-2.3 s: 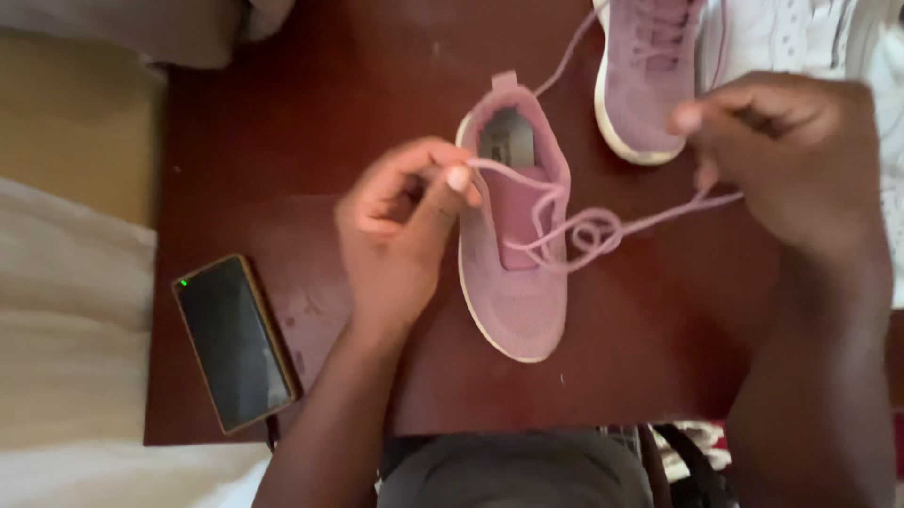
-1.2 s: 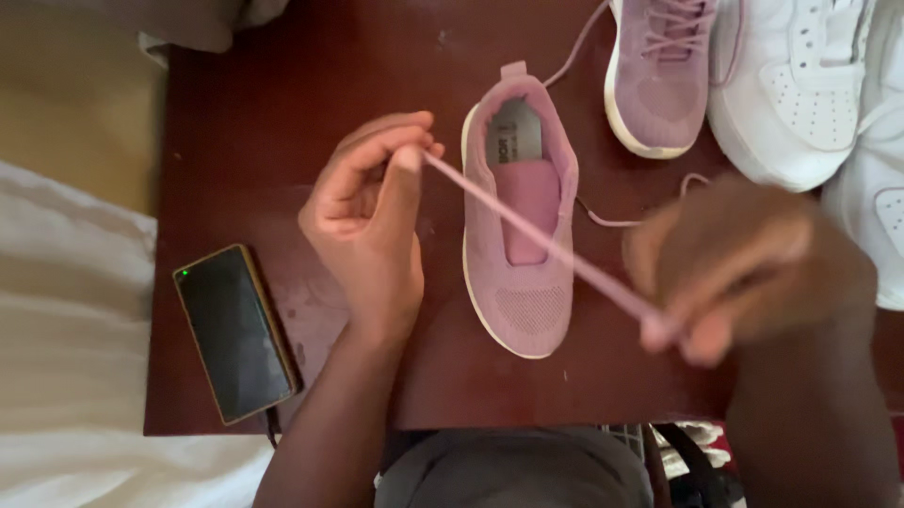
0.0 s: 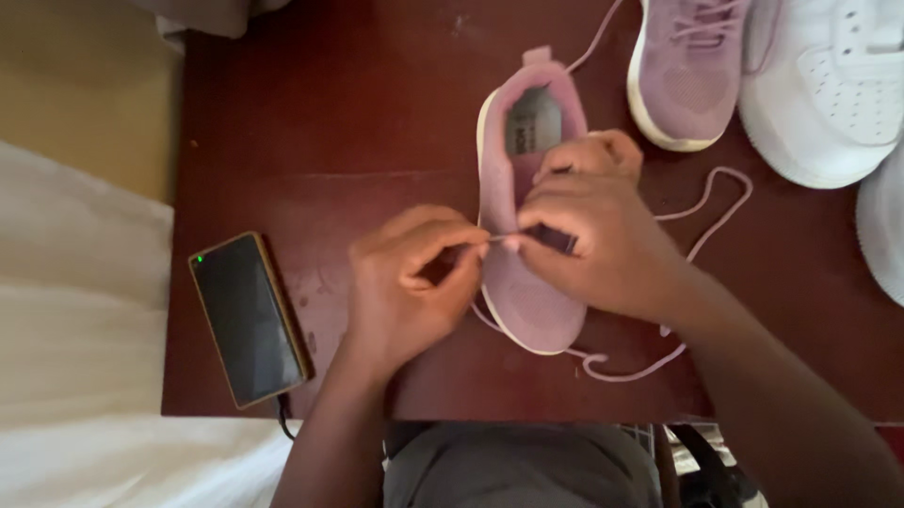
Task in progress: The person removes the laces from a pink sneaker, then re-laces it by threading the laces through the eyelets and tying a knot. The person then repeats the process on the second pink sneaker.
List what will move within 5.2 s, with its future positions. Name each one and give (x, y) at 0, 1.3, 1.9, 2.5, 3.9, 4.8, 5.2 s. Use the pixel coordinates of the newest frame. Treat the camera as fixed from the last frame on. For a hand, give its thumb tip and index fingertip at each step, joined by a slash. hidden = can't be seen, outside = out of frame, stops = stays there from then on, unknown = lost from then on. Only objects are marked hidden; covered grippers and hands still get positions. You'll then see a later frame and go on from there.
pink shoelace: (621, 375) (629, 382) (627, 376) (627, 381) (637, 406) (630, 405) (622, 400)
left hand: (479, 246)/(482, 229) (502, 264)/(497, 256) (473, 244)/(509, 200) (473, 257)/(515, 206) (502, 183)/(509, 170) (444, 158)/(459, 145) (500, 185)/(503, 178)
right hand: (511, 251)/(530, 231) (532, 262)/(527, 248) (561, 206)/(553, 194) (585, 187)/(583, 196) (551, 238)/(550, 191) (565, 215)/(611, 196) (543, 249)/(602, 247)

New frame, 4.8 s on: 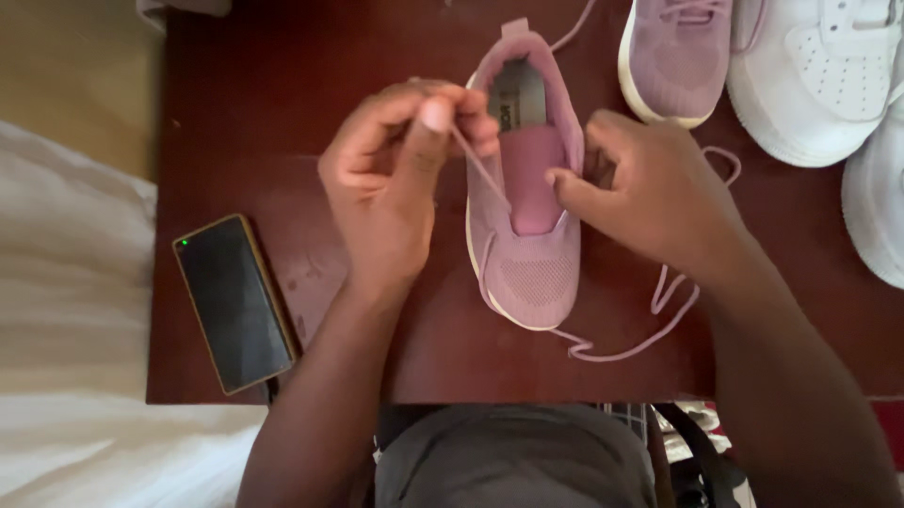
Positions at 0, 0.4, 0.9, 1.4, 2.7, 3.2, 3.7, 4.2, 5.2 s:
pink sneaker: (524, 181) (520, 185) (521, 181) (528, 170) (541, 88) (560, 67) (538, 88) (537, 85) (555, 133)
pink shoelace: (616, 356) (608, 352) (592, 339) (587, 322) (565, 260) (566, 246) (568, 263) (568, 261) (598, 281)
left hand: (432, 115)/(447, 104) (487, 145)/(491, 138) (386, 116)/(389, 106) (543, 203)/(542, 201) (541, 205)/(531, 200) (550, 196)/(556, 167) (536, 207)/(525, 203) (538, 204)/(527, 203) (536, 186)/(554, 179)
right hand: (553, 183)/(598, 164) (531, 218)/(590, 217) (545, 203)/(596, 218) (576, 205)/(598, 245) (608, 178)/(591, 175) (618, 173)/(599, 164) (592, 181)/(579, 182) (592, 172)/(578, 180) (579, 211)/(577, 207)

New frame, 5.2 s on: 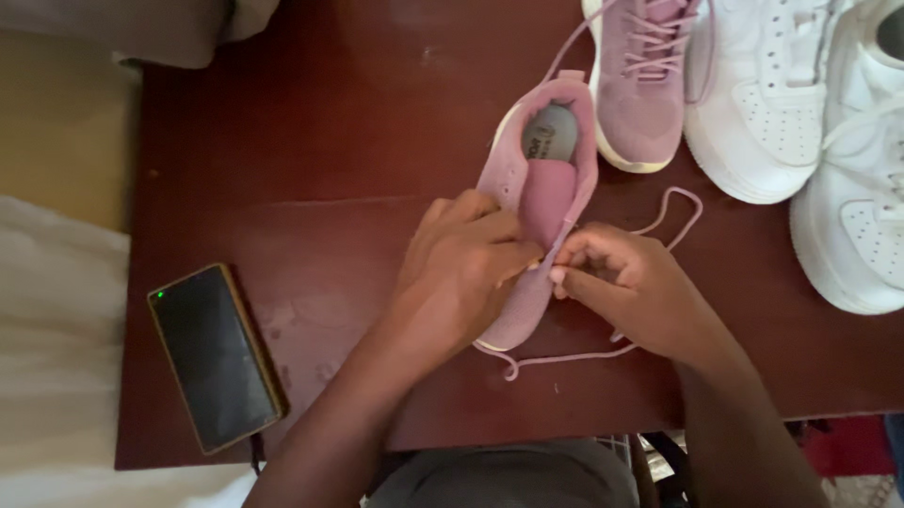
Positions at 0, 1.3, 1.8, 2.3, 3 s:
pink shoelace: (582, 356) (594, 360) (623, 329) (583, 315) (628, 274)
left hand: (520, 266)/(537, 259) (529, 329)/(500, 226) (538, 327)/(466, 225) (542, 330)/(464, 221) (538, 325)/(477, 236)
right hand: (560, 280)/(557, 274) (583, 292)/(598, 251) (665, 245)/(668, 250) (562, 293)/(570, 268) (694, 244)/(696, 243)

